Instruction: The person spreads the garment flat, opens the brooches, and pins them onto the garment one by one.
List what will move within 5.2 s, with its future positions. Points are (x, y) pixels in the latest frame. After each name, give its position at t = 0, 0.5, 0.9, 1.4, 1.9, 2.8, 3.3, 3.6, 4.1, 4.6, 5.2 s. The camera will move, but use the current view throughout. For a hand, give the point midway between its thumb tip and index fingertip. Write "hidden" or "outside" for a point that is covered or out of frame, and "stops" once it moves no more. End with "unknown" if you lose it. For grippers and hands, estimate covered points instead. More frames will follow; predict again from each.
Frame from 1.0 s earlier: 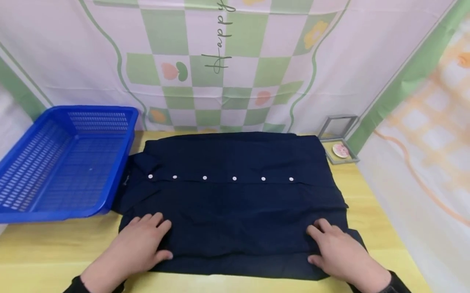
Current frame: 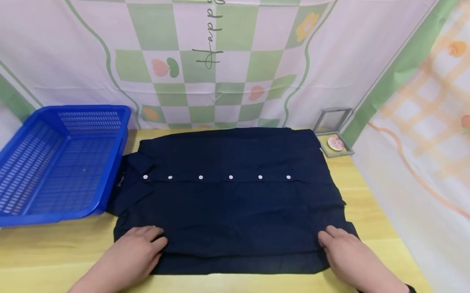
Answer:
left hand: (176, 250) (194, 253) (196, 256) (194, 260) (196, 258) (174, 226) (171, 229) (171, 229) (166, 256) (167, 261) (183, 238)
right hand: (332, 250) (326, 232) (330, 235) (335, 234) (337, 253) (357, 231) (369, 238) (375, 238) (332, 248) (338, 250) (317, 221)

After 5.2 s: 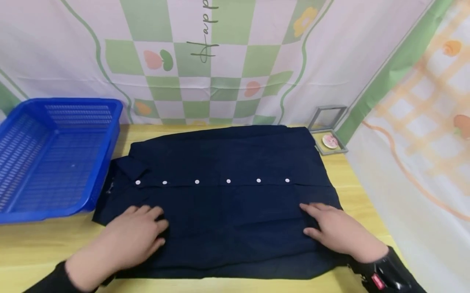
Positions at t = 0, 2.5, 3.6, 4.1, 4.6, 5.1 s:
left hand: (175, 236) (178, 139) (175, 144) (173, 137) (188, 152) (174, 195)
right hand: (311, 219) (277, 140) (285, 142) (287, 142) (269, 143) (218, 149)

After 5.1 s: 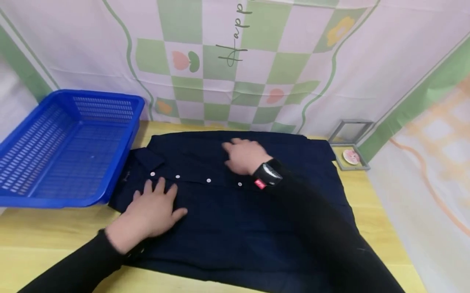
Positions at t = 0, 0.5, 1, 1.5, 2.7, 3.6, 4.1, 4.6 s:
left hand: (189, 198) (152, 241) (137, 256) (164, 250) (170, 259) (170, 262) (165, 260) (168, 249)
right hand: (236, 154) (173, 151) (168, 149) (172, 153) (286, 219) (317, 257) (315, 258) (323, 251)

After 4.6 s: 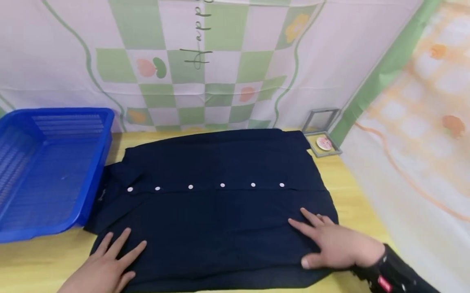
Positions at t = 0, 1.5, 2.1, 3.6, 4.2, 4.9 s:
round pink brooch: (324, 143) (324, 143) (321, 144) (308, 140) (277, 145) (247, 169)
left hand: (154, 259) (152, 262) (152, 263) (156, 258) (203, 239) (237, 177)
right hand: (304, 236) (331, 158) (328, 147) (319, 138) (289, 143) (263, 164)

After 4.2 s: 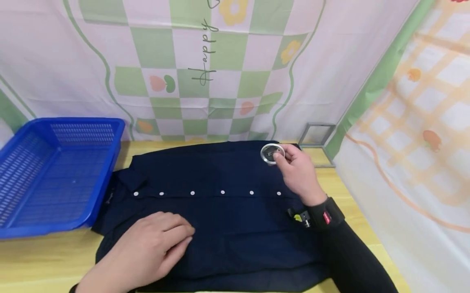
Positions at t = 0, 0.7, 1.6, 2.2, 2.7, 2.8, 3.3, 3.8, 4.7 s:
round pink brooch: (272, 154) (245, 172) (243, 197) (241, 190) stops
left hand: (205, 234) (236, 178) (241, 194) (241, 186) (241, 188) (241, 188) (242, 188) (240, 188) (249, 196)
right hand: (284, 152) (258, 168) (265, 187) (260, 191) (259, 191) (258, 191) (259, 190) (254, 193) (253, 184)

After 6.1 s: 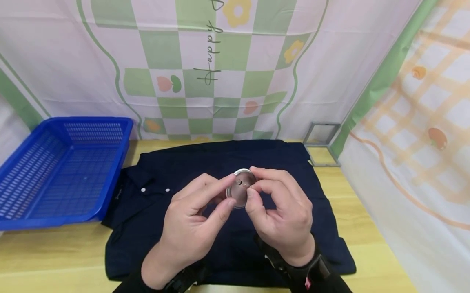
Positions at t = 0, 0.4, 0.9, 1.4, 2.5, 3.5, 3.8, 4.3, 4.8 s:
navy button-up shirt: (228, 208) (228, 208) (228, 208) (228, 208) (228, 208) (228, 208) (219, 207) stops
round pink brooch: (242, 188) (222, 181) (231, 199) (230, 190) (227, 173) (188, 196) (174, 209) (166, 231) (165, 231)
left hand: (245, 188) (222, 175) (234, 193) (237, 208) (186, 199) (167, 226) (167, 224) (166, 222) (166, 219)
right hand: (261, 189) (251, 193) (241, 198) (242, 191) (242, 176) (201, 196) (190, 209) (180, 228) (180, 229)

